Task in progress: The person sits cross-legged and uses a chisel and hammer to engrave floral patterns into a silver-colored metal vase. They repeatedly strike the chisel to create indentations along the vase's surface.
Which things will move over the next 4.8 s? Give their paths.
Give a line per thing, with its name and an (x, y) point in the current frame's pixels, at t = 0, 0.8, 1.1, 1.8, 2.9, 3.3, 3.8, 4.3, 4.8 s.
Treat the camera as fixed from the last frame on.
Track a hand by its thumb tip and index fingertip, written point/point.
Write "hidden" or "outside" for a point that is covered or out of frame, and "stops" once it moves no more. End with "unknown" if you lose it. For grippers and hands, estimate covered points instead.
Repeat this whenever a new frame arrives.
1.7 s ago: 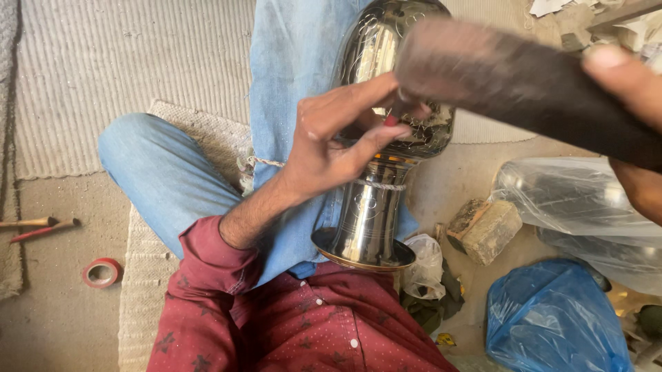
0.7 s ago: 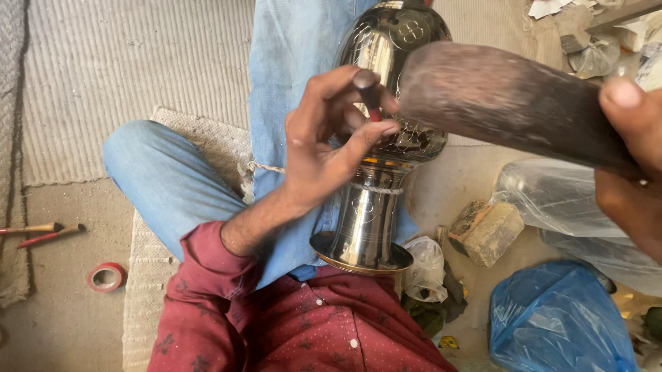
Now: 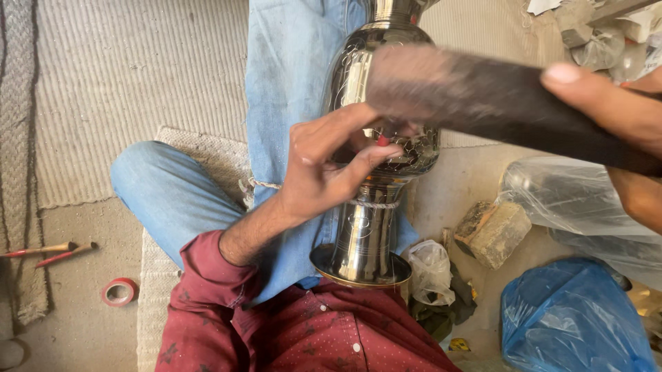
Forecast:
red-banded metal chisel: (385, 137) (429, 176) (433, 163) (433, 181) (440, 185) (439, 165) (411, 148) (384, 144) (363, 147)
dark wooden mallet stick: (522, 103) (561, 195) (570, 195) (547, 214) (602, 246) (602, 213) (614, 187) (527, 106) (496, 95)
left hand: (391, 149)/(387, 113) (399, 167)/(446, 162) (414, 182)/(461, 148) (415, 195)/(475, 178) (414, 199)/(481, 184) (414, 168)/(477, 140) (399, 161)/(424, 119) (387, 154)/(390, 120) (383, 153)/(350, 127)
right hand: (587, 94)/(554, 121) (576, 221)/(606, 207) (546, 210)/(611, 197) (538, 217)/(575, 211) (534, 226)/(587, 216) (550, 201)/(570, 201) (576, 168)/(586, 171) (586, 143)/(550, 104) (585, 109)/(546, 75)

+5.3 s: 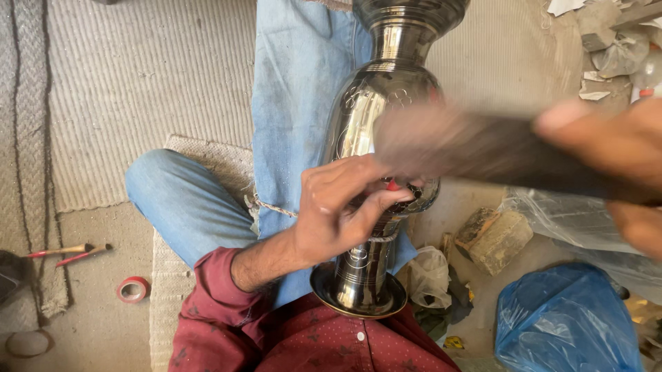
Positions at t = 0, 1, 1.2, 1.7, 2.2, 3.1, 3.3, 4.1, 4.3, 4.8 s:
red-banded metal chisel: (394, 184) (446, 215) (442, 225) (443, 208) (422, 172) (379, 169) (369, 176) (354, 196) (336, 163) (436, 182)
dark wooden mallet stick: (522, 153) (574, 235) (587, 290) (557, 225) (615, 202) (516, 94) (488, 104) (461, 126) (491, 92) (606, 240)
left hand: (403, 194)/(402, 171) (425, 232)/(492, 214) (419, 241)/(496, 243) (428, 224)/(493, 201) (417, 191)/(444, 140) (387, 181)/(381, 133) (379, 183)/(370, 153) (371, 197)/(330, 180) (358, 170)/(319, 143) (442, 207)/(484, 155)
right hand: (603, 177)/(563, 140) (519, 244)/(603, 224) (537, 260)/(620, 266) (531, 240)/(575, 219) (580, 192)/(600, 196) (567, 136)/(522, 104) (573, 148)/(516, 107) (571, 118)/(470, 112) (561, 144)/(499, 91) (569, 291)/(600, 212)

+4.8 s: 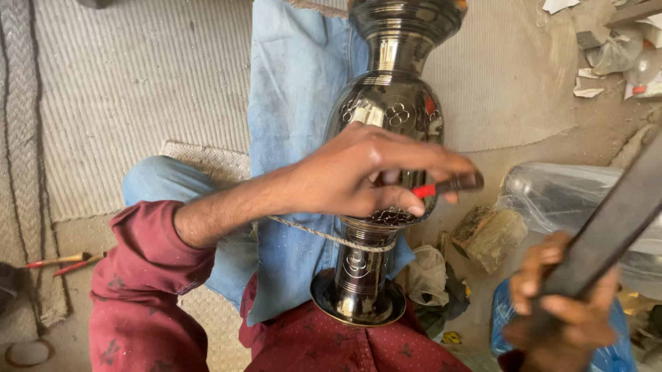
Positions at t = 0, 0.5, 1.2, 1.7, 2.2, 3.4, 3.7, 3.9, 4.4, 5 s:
red-banded metal chisel: (432, 189) (438, 210) (428, 249) (442, 233) (441, 218) (379, 164) (411, 168) (417, 171) (433, 206) (434, 209)
dark wooden mallet stick: (600, 243) (599, 312) (518, 295) (604, 315) (613, 278) (510, 74) (548, 95) (646, 222) (615, 219) (605, 223)
left hand: (438, 214)/(480, 163) (423, 234)/(487, 194) (408, 260)/(477, 280) (415, 243)/(496, 250) (426, 235)/(497, 217) (394, 181)/(380, 128) (411, 191)/(426, 128) (417, 201)/(441, 135) (422, 228)/(477, 189) (416, 228)/(485, 196)
right hand: (564, 293)/(594, 214) (561, 281)/(594, 282) (526, 276)/(545, 280) (569, 274)/(588, 288) (540, 256)/(559, 261) (580, 143)/(515, 87) (595, 159)/(585, 113) (594, 200)/(595, 185) (558, 239)/(571, 229) (561, 236)/(595, 225)

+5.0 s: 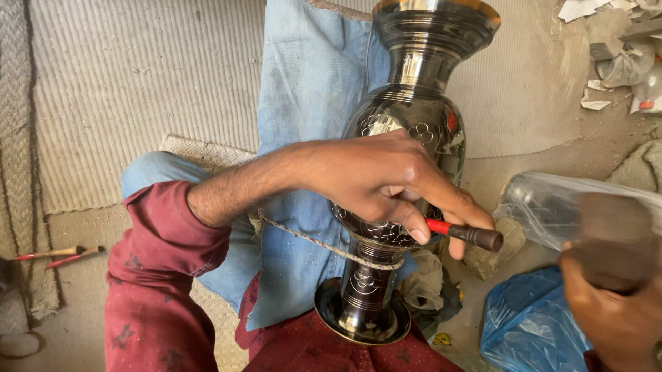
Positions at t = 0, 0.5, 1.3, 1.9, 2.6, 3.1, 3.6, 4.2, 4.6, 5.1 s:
red-banded metal chisel: (447, 228) (442, 222) (382, 174) (359, 181) (373, 173) (404, 170) (451, 222) (443, 207) (403, 170) (364, 174)
dark wooden mallet stick: (612, 245) (566, 236) (589, 49) (465, 84) (593, 12) (519, 130) (625, 225) (619, 222) (552, 84) (469, 44)
left hand: (427, 247)/(502, 219) (428, 240)/(484, 209) (393, 193)/(383, 139) (383, 194)/(348, 163) (395, 184)/(368, 145) (412, 190)/(416, 139) (429, 239)/(498, 213) (431, 226)/(484, 191) (408, 193)/(417, 131) (384, 186)/(362, 149)
right hand: (567, 253)/(603, 246) (560, 250)/(579, 246) (582, 136)/(570, 96) (567, 98)/(464, 67) (571, 108)/(500, 46) (566, 162)/(536, 86) (572, 229)/(583, 229) (561, 236)/(553, 225) (563, 166)/(551, 91) (574, 100)/(486, 57)

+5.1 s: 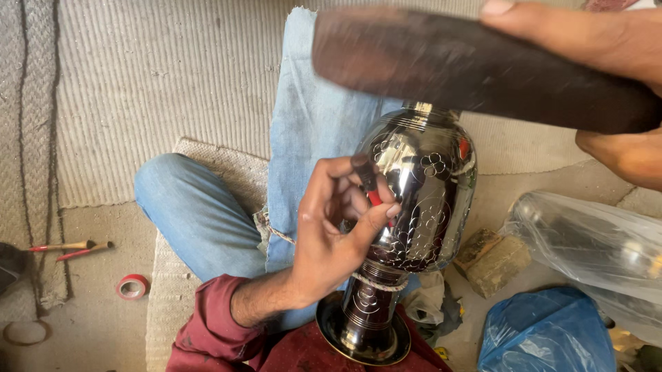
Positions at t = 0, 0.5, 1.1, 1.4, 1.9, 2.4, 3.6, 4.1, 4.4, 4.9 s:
red-banded metal chisel: (372, 193) (361, 193) (223, 214) hidden hidden hidden (258, 307) (250, 281) (275, 311) (308, 324)
dark wooden mallet stick: (486, 72) (479, 135) (434, 233) (410, 254) (417, 261) stops
engraved silver metal vase: (411, 194) (411, 194) (411, 194) (411, 194) (411, 194) (411, 194) (412, 230) (405, 224) (409, 228) (413, 227)
left hand: (392, 207)/(372, 169) (387, 204)/(352, 174) (235, 219)/(229, 206) (241, 230)/(246, 212) (241, 207)/(260, 195) (220, 203)/(240, 196) (299, 273)/(282, 286) (283, 259)/(272, 270) (309, 278)/(285, 294) (332, 294)/(303, 314)
right hand: (589, 131)/(502, 84) (579, 104)/(462, 83) (418, 221)/(447, 196) (410, 227)/(420, 212) (395, 196)/(349, 183) (368, 209)/(337, 198) (320, 337)/(323, 312) (305, 342)/(324, 326) (326, 330)/(340, 321) (344, 314)/(348, 308)

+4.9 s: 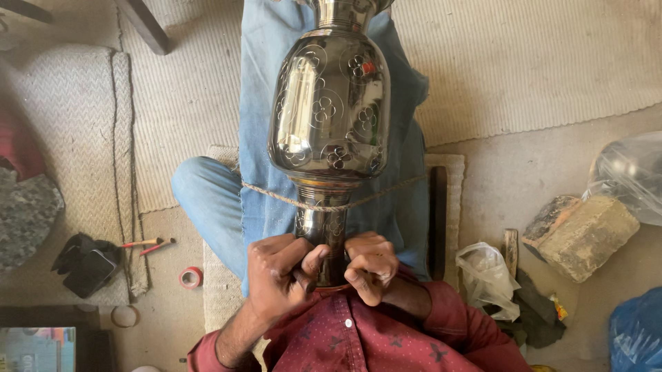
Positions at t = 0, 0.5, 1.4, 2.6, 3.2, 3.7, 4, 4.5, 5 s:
red-banded metal chisel: (302, 277) (308, 282) (282, 264) (160, 189) (342, 138) (379, 125) (373, 131) (381, 129) (389, 131)
dark wooden mallet stick: (438, 222) (438, 222) (438, 222) (438, 222) (433, 219) (504, 152) (504, 140) (523, 99) (473, 112)
left hand: (324, 246)/(298, 268) (326, 253)/(300, 271) (305, 239)/(297, 256) (201, 172)/(203, 164) (340, 145)/(350, 123) (381, 139)/(390, 94) (375, 151)/(381, 93) (379, 150)/(398, 94) (382, 149)/(403, 100)
right hand: (346, 273)/(357, 273) (350, 273)/(358, 275) (324, 301)/(346, 283) (449, 217)/(454, 211) (423, 228)/(438, 206) (452, 217)/(467, 191) (447, 209)/(460, 190) (464, 177)/(491, 142) (470, 174)/(483, 122)

